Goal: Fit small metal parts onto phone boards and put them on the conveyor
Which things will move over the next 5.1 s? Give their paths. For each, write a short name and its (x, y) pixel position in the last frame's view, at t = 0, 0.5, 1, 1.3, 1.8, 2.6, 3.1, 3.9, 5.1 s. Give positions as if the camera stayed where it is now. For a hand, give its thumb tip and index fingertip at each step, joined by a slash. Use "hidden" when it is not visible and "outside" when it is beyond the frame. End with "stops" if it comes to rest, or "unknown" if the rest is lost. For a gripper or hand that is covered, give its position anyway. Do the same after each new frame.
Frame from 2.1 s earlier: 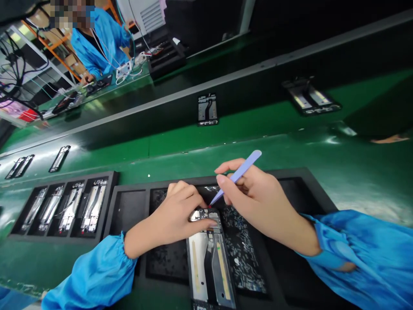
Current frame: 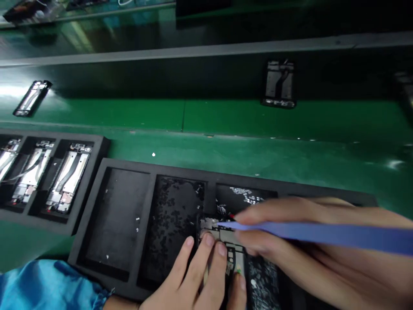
blue tweezers: (261, 228) (264, 216) (264, 216) (255, 192) (215, 189) (207, 201) (208, 200) (231, 196) (227, 180)
open phone board assembly: (221, 263) (228, 265) (228, 265) (226, 264) (227, 255) (228, 260) (227, 260) (219, 262) (230, 270)
left hand: (219, 284)/(232, 273) (220, 285)/(237, 273) (221, 286)/(238, 274) (220, 283)/(225, 269) (223, 283)/(228, 262) (221, 281)/(229, 262) (221, 282)/(228, 263) (223, 277)/(237, 272) (210, 258)/(204, 219)

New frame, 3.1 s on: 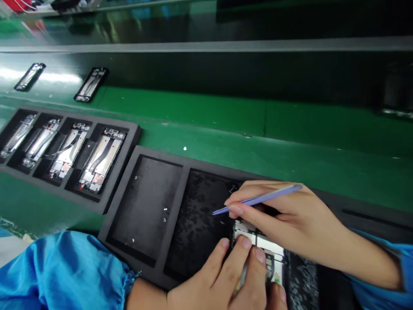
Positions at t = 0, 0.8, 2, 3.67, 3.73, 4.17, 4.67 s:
blue tweezers: (258, 199) (294, 198) (285, 181) outside outside (382, 304) (356, 295)
open phone board assembly: (259, 267) (250, 265) (266, 272) hidden outside (300, 71) (293, 95)
left hand: (253, 288)/(263, 270) (257, 283)/(277, 281) (247, 261)/(243, 219) unknown
right hand: (234, 203)/(230, 207) (262, 204)/(294, 232) (263, 186)/(286, 210) outside/(350, 163) outside/(374, 180) (384, 298)/(326, 261) (376, 293)/(313, 263)

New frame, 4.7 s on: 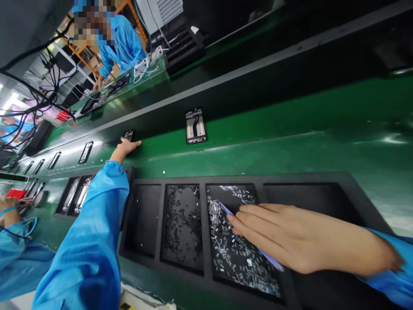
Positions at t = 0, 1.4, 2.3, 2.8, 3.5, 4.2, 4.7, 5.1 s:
blue tweezers: (250, 236) (205, 186) (209, 194) (203, 185) (193, 200) (190, 200) (218, 188) (217, 192)
open phone board assembly: hidden (206, 241) (203, 233) (206, 235) (211, 242) (215, 245) (202, 242) (206, 243)
right hand: (253, 230)/(234, 225) (192, 187)/(212, 204) (188, 200)/(192, 201) (186, 192)/(188, 193) (183, 208)/(180, 209) (181, 208)/(177, 210) (199, 189)/(199, 196) unknown

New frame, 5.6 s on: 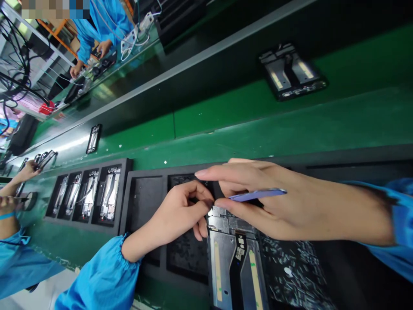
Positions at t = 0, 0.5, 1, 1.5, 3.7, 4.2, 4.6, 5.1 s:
blue tweezers: (252, 195) (251, 201) (252, 173) (250, 169) (300, 174) (364, 206) (377, 216) (375, 217)
open phone board assembly: (236, 263) (237, 264) (240, 263) (241, 265) (204, 96) (206, 106) stops
open phone board assembly: (94, 139) (94, 139) (94, 139) (94, 139) (94, 139) (113, 146) (131, 153) (158, 163)
left hand: (216, 206)/(210, 205) (214, 210)/(210, 208) (216, 206)/(209, 205) (214, 208)/(209, 206) (183, 106)/(162, 86) unknown
right hand: (220, 198)/(190, 175) (221, 202)/(193, 190) (231, 178)/(214, 164) (231, 174)/(216, 162) (268, 177)/(291, 194) (318, 216)/(292, 217) (333, 224)/(303, 224) (336, 223)/(309, 226)

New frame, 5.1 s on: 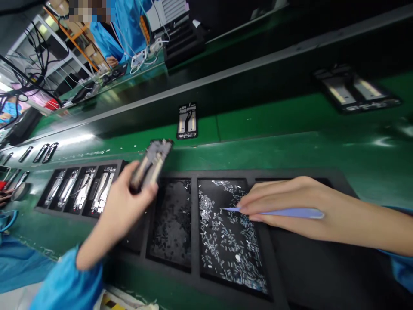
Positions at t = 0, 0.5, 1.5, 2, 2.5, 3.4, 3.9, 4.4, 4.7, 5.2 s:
blue tweezers: (274, 212) (268, 219) (274, 216) (272, 226) (251, 243) (243, 239) (183, 174) (225, 208) (223, 229) (226, 231)
open phone board assembly: (150, 166) (200, 251) (213, 254) (217, 257) (219, 258) (220, 256) (222, 248) (225, 249) (227, 249) (230, 245)
left hand: (154, 182)/(140, 164) (208, 289)/(183, 240) (210, 307)/(213, 251) (212, 309)/(213, 251) outside/(214, 250) outside/(213, 249) (208, 278)/(214, 250) (203, 266)/(212, 247) (205, 277)/(214, 251) (204, 284)/(212, 248)
right hand: (257, 217)/(240, 217) (255, 223)/(236, 221) (250, 217)/(234, 214) (252, 225)/(231, 217) (267, 248)/(233, 232) (274, 273)/(238, 250) (163, 182)/(181, 191) (206, 211)/(206, 207) (219, 235)/(208, 226) (225, 245)/(212, 233)

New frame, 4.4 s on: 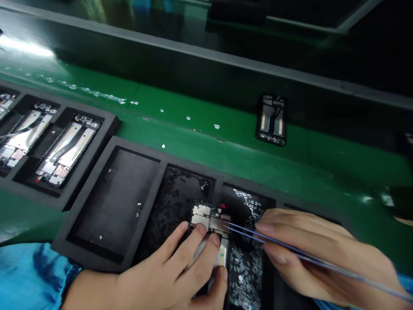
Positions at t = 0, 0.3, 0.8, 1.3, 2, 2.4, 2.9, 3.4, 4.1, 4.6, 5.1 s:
blue tweezers: (316, 261) (268, 269) (261, 265) (315, 256) (285, 231) (288, 238) (289, 296) (313, 284) outside (324, 309) (272, 278)
open phone board assembly: (208, 252) (209, 252) (208, 252) (205, 271) (203, 275) (204, 275) (199, 279) (201, 280) (198, 256) (199, 257) (203, 261)
left hand: (201, 285)/(223, 269) (204, 300)/(224, 274) outside/(223, 272) (193, 258)/(205, 248) (190, 259)/(203, 245) (192, 261)/(204, 248) (213, 260)/(212, 248) (202, 246)/(207, 251) (195, 308)/(228, 274) outside/(226, 277) outside/(228, 276)
right hand: (264, 247)/(252, 234) (253, 269)/(242, 255) (249, 277)/(237, 260) (253, 232)/(254, 238) (252, 219)/(246, 226) (254, 229)/(247, 231) (287, 302)/(264, 286) (276, 282)/(258, 268) (282, 278)/(273, 272) (281, 273)/(274, 267) (267, 278)/(258, 279)

